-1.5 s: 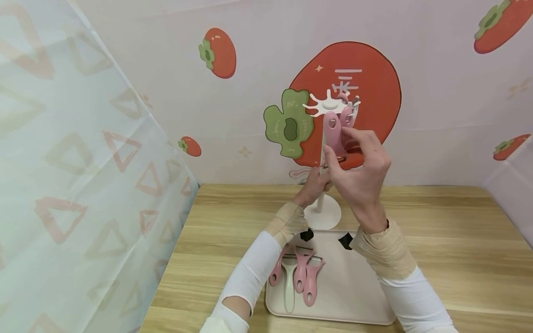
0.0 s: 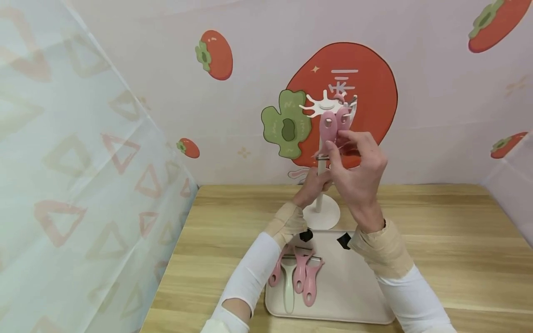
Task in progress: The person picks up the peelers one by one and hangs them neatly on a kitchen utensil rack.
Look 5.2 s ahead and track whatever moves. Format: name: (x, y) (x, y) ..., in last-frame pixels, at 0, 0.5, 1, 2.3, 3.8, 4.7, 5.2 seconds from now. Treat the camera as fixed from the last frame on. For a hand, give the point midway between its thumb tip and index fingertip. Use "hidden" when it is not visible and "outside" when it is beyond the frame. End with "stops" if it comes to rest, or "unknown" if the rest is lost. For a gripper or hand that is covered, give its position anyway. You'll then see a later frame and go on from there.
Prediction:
pink peeler: (277, 267) (277, 267) (277, 267) (277, 267) (278, 268) (291, 254) (291, 235)
left hand: (326, 179) (328, 178) (326, 178) (288, 224) (277, 261) (283, 254) (287, 238)
right hand: (332, 137) (341, 157) (347, 164) (308, 172) stops

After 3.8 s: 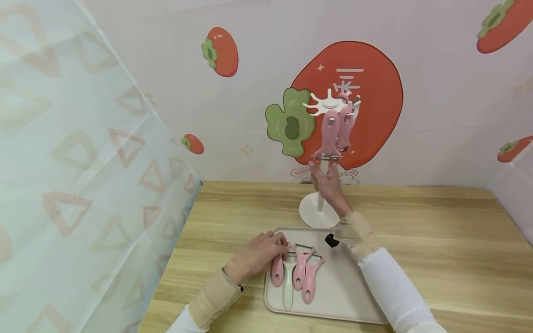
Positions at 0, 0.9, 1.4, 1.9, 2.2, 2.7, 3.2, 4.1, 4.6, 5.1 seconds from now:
pink peeler: (278, 265) (291, 251) (292, 231) (293, 205) (299, 191) (297, 156) (303, 137) (312, 132) stops
left hand: (278, 258) (284, 251) (288, 235) (290, 210) (292, 195) (293, 164) (300, 142) (309, 139) (309, 141) (308, 173)

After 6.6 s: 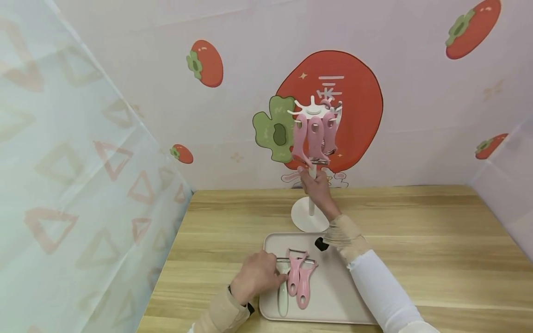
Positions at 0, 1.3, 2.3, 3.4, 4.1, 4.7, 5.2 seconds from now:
cream white peeler: (283, 287) (279, 271) (273, 249) (273, 205) (272, 171) (281, 142) (286, 132)
left hand: (275, 281) (272, 279) (268, 258) (271, 208) (270, 174) (277, 143) (282, 133)

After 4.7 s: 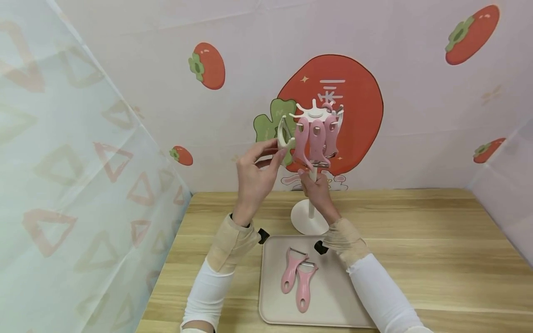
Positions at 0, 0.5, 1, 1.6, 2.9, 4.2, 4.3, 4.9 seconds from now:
cream white peeler: (282, 144) (287, 134) (289, 132) (291, 134) (286, 134) stops
left hand: (279, 145) (283, 135) (285, 135) (288, 137) (295, 214) (293, 271) (292, 271) (290, 279)

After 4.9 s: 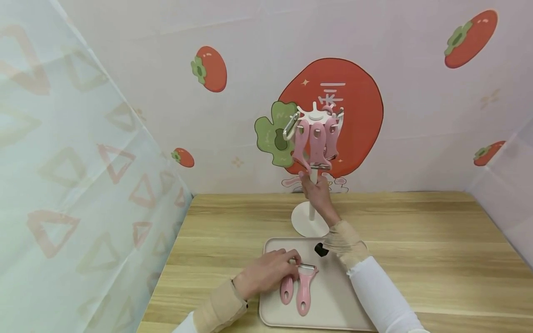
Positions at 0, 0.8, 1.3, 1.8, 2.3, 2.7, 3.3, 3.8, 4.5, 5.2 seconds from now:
pink peeler: (287, 281) (288, 279) (288, 260) (283, 240) (274, 199) (273, 177) (274, 150) (277, 137) (286, 122) (288, 128)
left hand: (290, 280) (287, 276) (288, 261) (286, 240) (272, 200) (270, 178) (270, 150) (274, 135) (283, 125) (288, 129)

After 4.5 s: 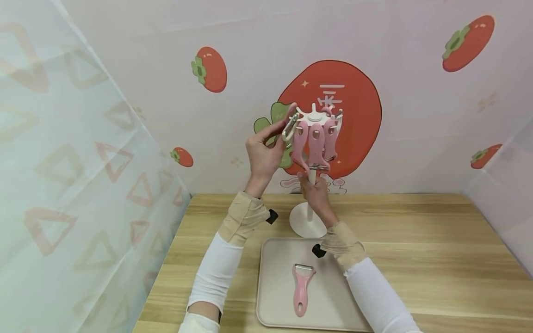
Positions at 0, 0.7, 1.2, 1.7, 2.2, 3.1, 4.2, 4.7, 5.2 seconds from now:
pink peeler: (285, 123) (287, 129) (293, 127) stops
pink peeler: (301, 290) (301, 290) (301, 290) (301, 290) (301, 290) (301, 290) (302, 294) (306, 292) (308, 277)
left hand: (282, 125) (287, 130) (289, 133) (285, 138) (284, 163) (312, 260) (298, 296) (300, 293) (301, 278)

